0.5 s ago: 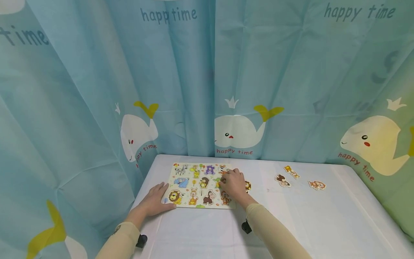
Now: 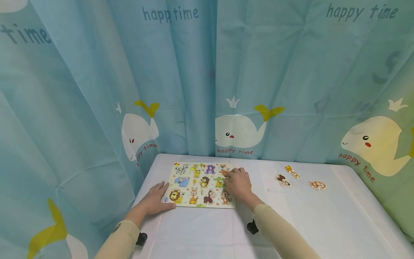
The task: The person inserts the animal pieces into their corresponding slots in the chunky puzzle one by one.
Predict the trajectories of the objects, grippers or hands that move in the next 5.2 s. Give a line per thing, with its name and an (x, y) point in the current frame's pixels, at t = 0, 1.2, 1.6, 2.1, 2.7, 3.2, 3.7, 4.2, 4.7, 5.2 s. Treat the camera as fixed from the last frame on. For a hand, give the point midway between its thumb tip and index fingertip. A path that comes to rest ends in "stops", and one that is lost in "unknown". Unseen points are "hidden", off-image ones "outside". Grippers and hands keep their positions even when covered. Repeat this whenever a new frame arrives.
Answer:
right hand: (225, 179) (247, 187) stops

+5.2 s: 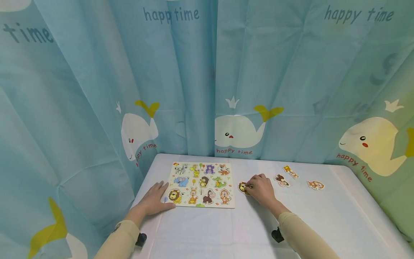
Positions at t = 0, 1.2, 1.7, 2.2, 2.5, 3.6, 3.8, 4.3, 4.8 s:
lion puzzle piece: (244, 187) (221, 181) (203, 184) (189, 188) (183, 191) (175, 196) stops
right hand: (246, 189) (223, 182) (205, 185) (191, 189) (184, 191) (176, 195) stops

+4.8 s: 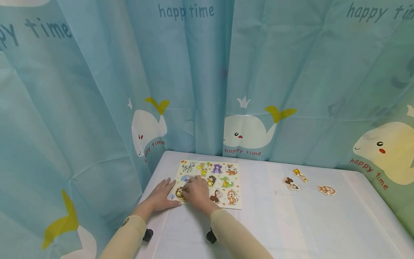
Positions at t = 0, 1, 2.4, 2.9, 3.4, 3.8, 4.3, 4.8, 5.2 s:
right hand: (182, 193) (182, 194) (237, 175) (264, 176) (286, 176) (300, 179) (306, 180) stops

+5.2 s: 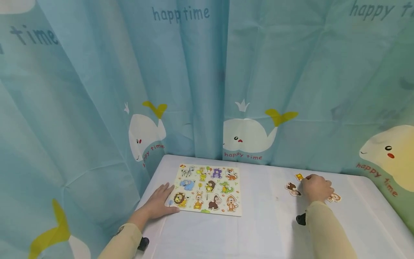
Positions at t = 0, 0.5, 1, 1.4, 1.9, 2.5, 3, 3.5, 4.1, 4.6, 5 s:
orange kangaroo puzzle piece: (301, 178) (301, 178) (293, 177) (277, 186) (269, 197) (268, 199) (268, 197) (268, 198) (266, 196) (253, 193) (238, 193)
right hand: (309, 183) (309, 184) (298, 179) (280, 186) (271, 195) (271, 198) (269, 196) (269, 198) (269, 195) (254, 191) (238, 192)

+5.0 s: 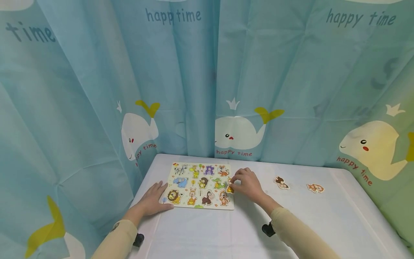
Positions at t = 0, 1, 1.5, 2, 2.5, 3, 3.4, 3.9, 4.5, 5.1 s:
orange kangaroo puzzle piece: (230, 186) (203, 192) (195, 196) (193, 198) stops
right hand: (231, 186) (203, 192) (196, 195) (193, 197) (192, 197) (191, 197) (191, 197) (191, 197) (192, 196) (215, 184)

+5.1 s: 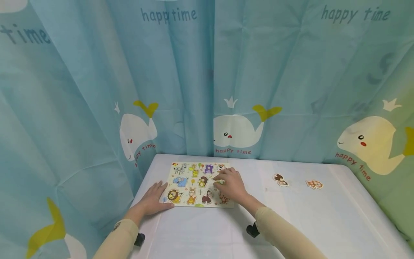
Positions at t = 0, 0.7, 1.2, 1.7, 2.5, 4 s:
right hand: (214, 183) (258, 176) (274, 177) (286, 182) stops

